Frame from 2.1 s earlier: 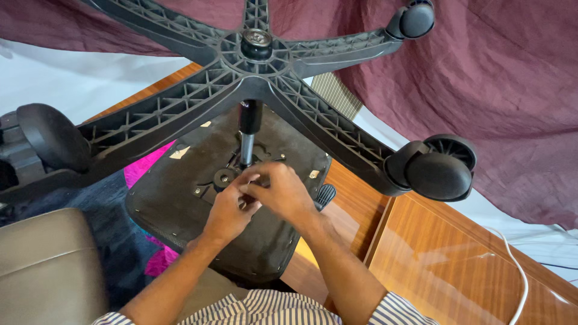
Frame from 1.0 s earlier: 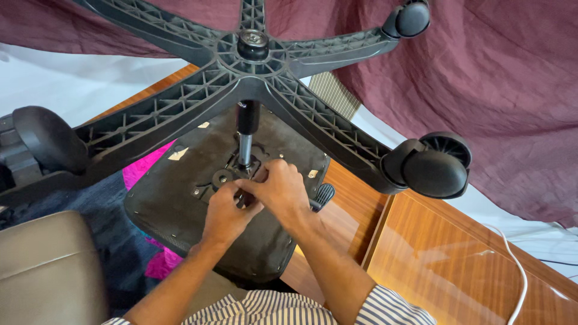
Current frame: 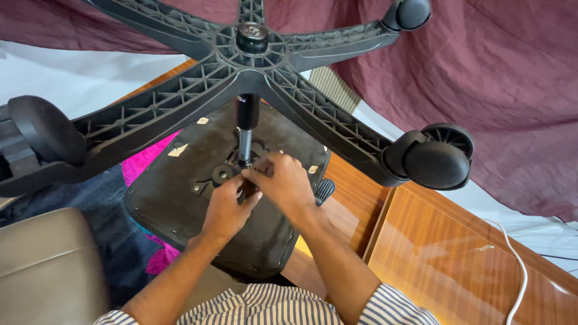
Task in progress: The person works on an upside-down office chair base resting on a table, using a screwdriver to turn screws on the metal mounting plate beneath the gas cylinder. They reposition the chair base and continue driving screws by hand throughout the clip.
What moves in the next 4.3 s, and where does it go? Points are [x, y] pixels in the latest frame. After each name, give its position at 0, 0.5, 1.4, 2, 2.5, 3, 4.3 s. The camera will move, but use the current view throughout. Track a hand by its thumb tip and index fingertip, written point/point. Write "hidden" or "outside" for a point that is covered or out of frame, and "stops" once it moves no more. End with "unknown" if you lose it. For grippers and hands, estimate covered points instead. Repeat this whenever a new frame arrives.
left hand: [259, 192]/[254, 185] [261, 195]/[259, 179] [259, 197]/[258, 182] [263, 196]/[253, 192] [262, 197]/[255, 184] [259, 197]/[253, 187] [257, 192]/[248, 172]
right hand: [248, 175]/[258, 172] [243, 178]/[251, 168] [245, 182]/[247, 172] [247, 183]/[268, 184] [247, 181]/[264, 182] [242, 180]/[251, 164] [240, 179]/[246, 166]

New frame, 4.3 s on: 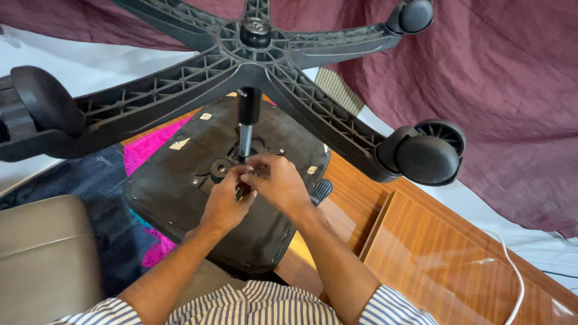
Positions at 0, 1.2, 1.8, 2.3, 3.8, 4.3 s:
left hand: [256, 190]/[249, 170] [258, 192]/[249, 177] [255, 192]/[251, 178] [258, 192]/[254, 182] [258, 189]/[250, 185] [257, 190]/[250, 186]
right hand: [240, 176]/[246, 164] [253, 170]/[259, 172] [243, 182]/[240, 171] [244, 178]/[251, 173] [235, 175]/[251, 173] [239, 171]/[249, 170]

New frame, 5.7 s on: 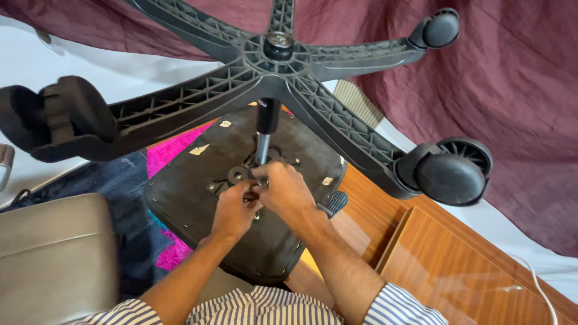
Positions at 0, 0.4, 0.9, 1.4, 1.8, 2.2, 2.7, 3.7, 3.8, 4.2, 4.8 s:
left hand: [261, 198]/[258, 186] [263, 195]/[258, 184] [262, 198]/[258, 188] [264, 200]/[260, 187] [262, 196]/[259, 185] [259, 196]/[256, 182] [267, 197]/[260, 185] [268, 203]/[266, 194] [267, 203]/[266, 190] [266, 201]/[263, 193] [268, 202]/[268, 192]
right hand: [258, 189]/[257, 174] [256, 183]/[249, 173] [257, 187]/[247, 173] [253, 183]/[253, 170] [255, 179]/[249, 168] [261, 185]/[246, 179] [245, 172]/[264, 182] [251, 190]/[259, 174] [255, 192]/[249, 183] [253, 187]/[251, 175] [258, 184]/[266, 177]

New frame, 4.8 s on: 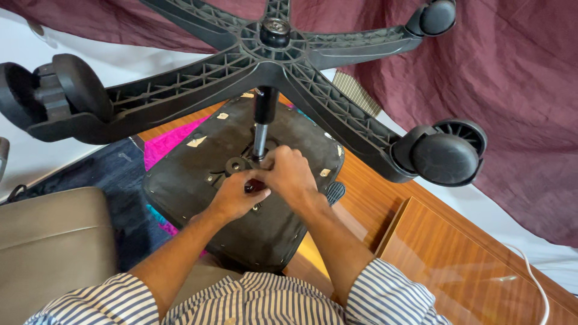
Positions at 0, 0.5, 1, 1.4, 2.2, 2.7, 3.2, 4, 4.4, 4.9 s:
dark red-handled screwdriver: [255, 185] [253, 184] [254, 186] [254, 187] [247, 195] [247, 191] [252, 191] [255, 184] stops
left hand: [267, 192]/[267, 183] [264, 193]/[264, 180] [268, 193]/[263, 184] [265, 195]/[263, 186] [255, 200]/[250, 191] [256, 198]/[249, 192] [263, 197]/[258, 192] [260, 192]/[259, 180] [265, 192]/[254, 180] [268, 191]/[265, 176]
right hand: [256, 174]/[265, 168] [255, 173]/[269, 168] [253, 174]/[274, 171] [252, 177]/[260, 174] [246, 170]/[254, 177] [246, 168]/[256, 173] [246, 168]/[258, 170] [261, 178]/[255, 169] [258, 177]/[252, 172] [260, 174]/[254, 166]

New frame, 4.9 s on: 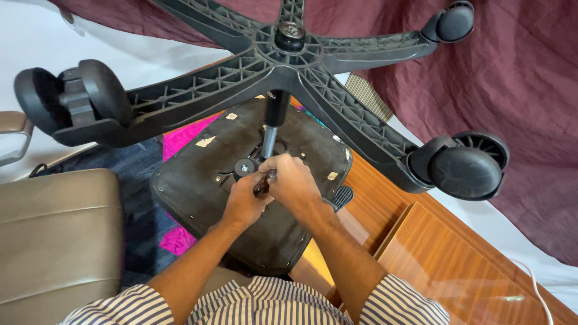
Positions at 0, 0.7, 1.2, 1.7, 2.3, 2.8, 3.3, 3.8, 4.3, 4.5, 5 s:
right hand: [268, 175]/[262, 167] [271, 177]/[273, 172] [266, 177]/[268, 170] [268, 174]/[264, 163] [262, 178]/[270, 174] [269, 174]/[269, 165] [268, 173]/[271, 166] [264, 170]/[273, 167] [268, 170]/[274, 165] [267, 173]/[264, 161] [265, 176]/[271, 166]

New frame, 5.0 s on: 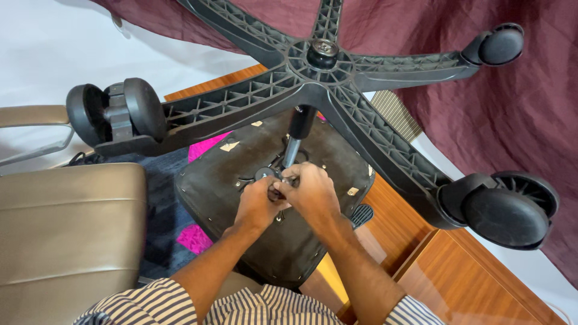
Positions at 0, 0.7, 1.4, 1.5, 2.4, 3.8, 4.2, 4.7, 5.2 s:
right hand: [282, 187]/[288, 176] [282, 183]/[285, 173] [283, 183]/[281, 169] [282, 180]/[290, 173] [291, 185]/[279, 175] [276, 182]/[293, 186] [272, 182]/[283, 177] [279, 190]/[280, 178] [275, 191]/[292, 183]

